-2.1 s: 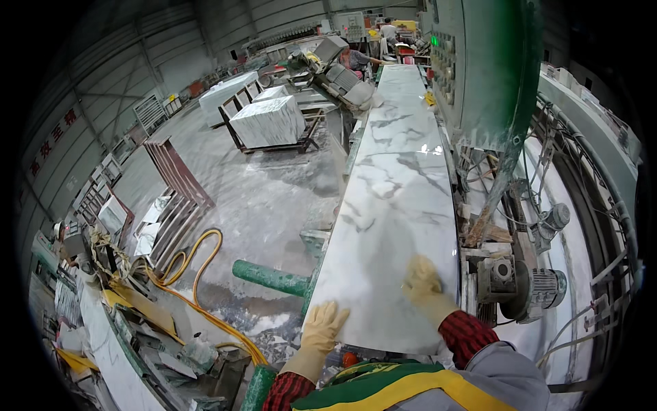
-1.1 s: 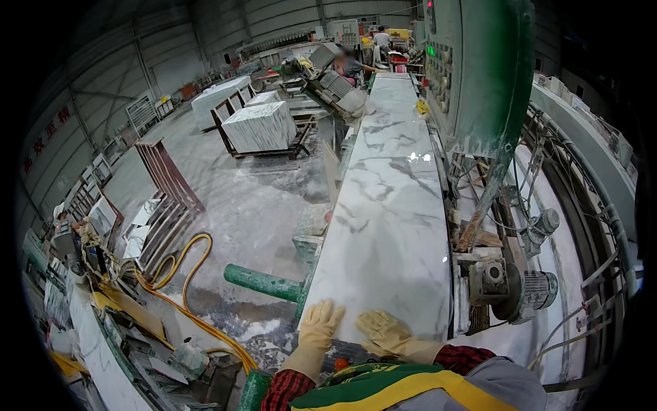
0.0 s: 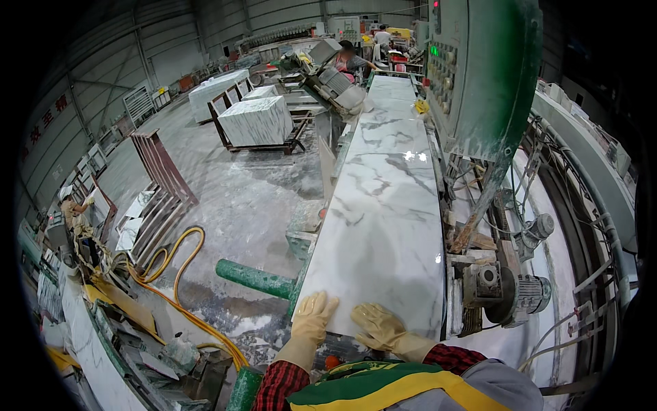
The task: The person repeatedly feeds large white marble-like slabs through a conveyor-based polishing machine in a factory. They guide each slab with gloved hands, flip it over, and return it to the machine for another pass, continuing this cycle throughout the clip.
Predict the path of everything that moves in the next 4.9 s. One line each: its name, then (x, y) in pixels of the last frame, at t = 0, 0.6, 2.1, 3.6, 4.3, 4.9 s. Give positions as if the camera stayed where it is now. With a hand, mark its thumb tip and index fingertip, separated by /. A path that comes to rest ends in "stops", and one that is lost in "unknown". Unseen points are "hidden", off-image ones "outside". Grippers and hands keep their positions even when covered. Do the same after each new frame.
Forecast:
white marble slab with gray patches: (381, 230) (381, 229) (367, 269) (256, 372) stops
white marble slab with a thick diagonal vein: (106, 375) (106, 375) (106, 375) outside hidden outside
left hand: (321, 319)/(335, 299) (319, 323)/(330, 298) (293, 395)/(282, 375) outside unknown
right hand: (357, 336)/(354, 313) (357, 332)/(354, 309) (365, 317)/(359, 298) outside (151, 410)/(141, 396) outside

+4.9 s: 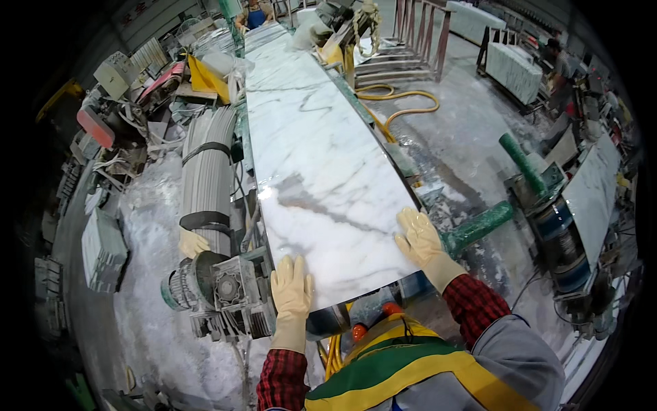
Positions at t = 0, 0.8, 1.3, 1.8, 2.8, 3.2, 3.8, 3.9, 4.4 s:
white marble slab with a thick diagonal vein: (334, 221) (333, 209) (333, 207) (334, 209) (336, 215) (338, 217) (339, 221) stops
left hand: (309, 278)/(298, 258) (307, 266)/(296, 249) (307, 270)/(297, 254) (308, 273)/(297, 257) (309, 279)/(299, 263) (310, 281)/(300, 266) (311, 284)/(301, 269) stops
right hand: (399, 236)/(401, 215) (395, 226)/(396, 207) (393, 222)/(393, 202) (395, 224)/(395, 205) (398, 229)/(397, 210) (399, 231)/(398, 212) (400, 234)/(400, 215) stops

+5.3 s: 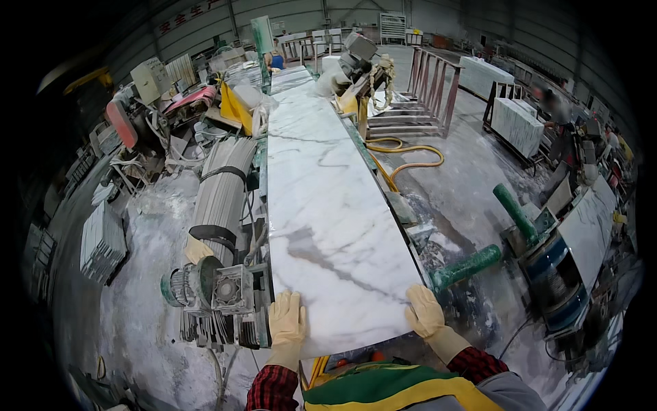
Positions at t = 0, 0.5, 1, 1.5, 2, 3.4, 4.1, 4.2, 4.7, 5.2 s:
white marble slab with a thick diagonal vein: (341, 262) (343, 269) (343, 272) (343, 274) (344, 281) (352, 291) (371, 282) (387, 279) (527, 266) (526, 306)
left hand: (303, 310)/(296, 295) (303, 313)/(296, 297) (302, 316)/(295, 301) (303, 321)/(295, 304) (303, 325)/(295, 308) (281, 245)/(279, 231) (310, 234)/(290, 235) (318, 231)/(298, 231) (455, 243)/(443, 253) (502, 265)/(486, 269)
right hand: (407, 310)/(411, 291) (418, 329)/(421, 312) (422, 330)/(429, 311) (426, 331)/(433, 316) (423, 342)/(423, 340) (396, 350)/(395, 355) (395, 353)/(394, 342) (417, 342)/(412, 339) (564, 288)/(565, 283) (555, 325)/(552, 329)

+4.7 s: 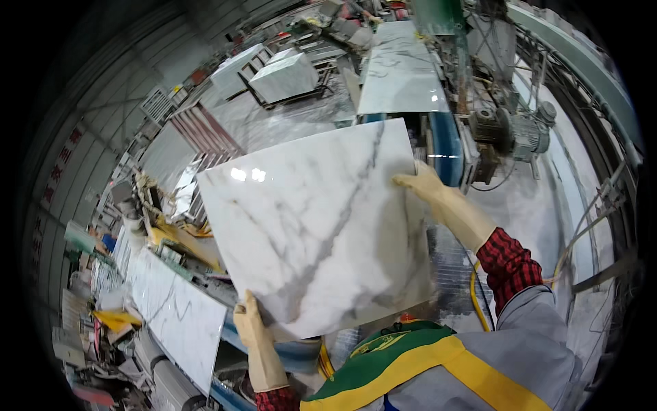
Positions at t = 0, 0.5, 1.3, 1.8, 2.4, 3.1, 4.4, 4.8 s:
white marble slab with a thick diagonal vein: (320, 226) (395, 214) (398, 153) (398, 144) (399, 142) (402, 129) (398, 111) (395, 112)
left hand: (243, 293)/(252, 302) (323, 231)/(322, 243) (347, 180)/(345, 191) (347, 169)/(347, 181) (349, 170)/(348, 179) (348, 172)/(351, 182) (352, 184)/(360, 187) (356, 185)/(364, 188)
right hand: (391, 182)/(392, 171) (450, 183)/(454, 186) (460, 197)/(459, 202) (455, 183)/(459, 193) (455, 176)/(459, 188) (455, 169)/(457, 178) (415, 171)/(413, 160) (371, 180)/(362, 170)

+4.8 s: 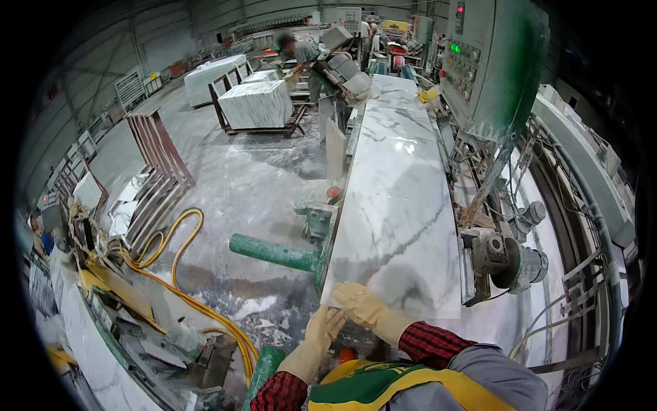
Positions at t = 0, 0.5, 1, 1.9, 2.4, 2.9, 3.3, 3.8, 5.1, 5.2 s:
white marble slab with a thick diagonal vein: (396, 226) (384, 239) stops
white marble slab with a thin squiggly vein: (103, 365) (103, 365) (103, 365) (103, 365) outside outside outside outside outside outside
left hand: (326, 305)/(334, 305) (286, 369)/(292, 365) outside outside outside outside outside outside outside outside
right hand: (346, 306)/(338, 292) (440, 305)/(434, 295) (441, 353)/(441, 349) outside outside outside outside outside outside outside

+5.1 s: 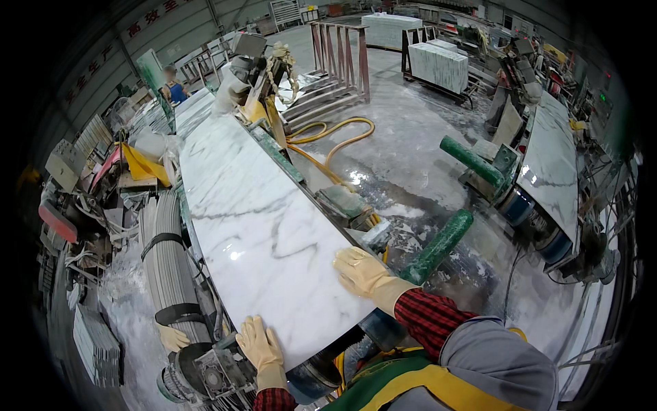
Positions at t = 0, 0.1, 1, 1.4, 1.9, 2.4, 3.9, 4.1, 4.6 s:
white marble slab with a thin squiggly vein: (282, 262) (283, 263) (280, 264) (281, 268) (283, 271) (277, 279) (278, 306) (278, 303) (292, 296)
left hand: (269, 331)/(256, 319) (270, 331)/(257, 319) (271, 336)/(258, 323) (272, 338)/(260, 325) (275, 339)/(262, 327) (274, 341)/(262, 328) (290, 346)/(278, 334) (290, 347)/(277, 337) (288, 351)/(277, 339)
right hand: (342, 277)/(338, 264) (343, 277)/(337, 261) (341, 275)/(335, 260) (343, 276)/(338, 262) (346, 277)/(340, 264) (346, 276)/(340, 263) (361, 277)/(352, 266) (362, 280)/(352, 270) (389, 314)/(381, 304)

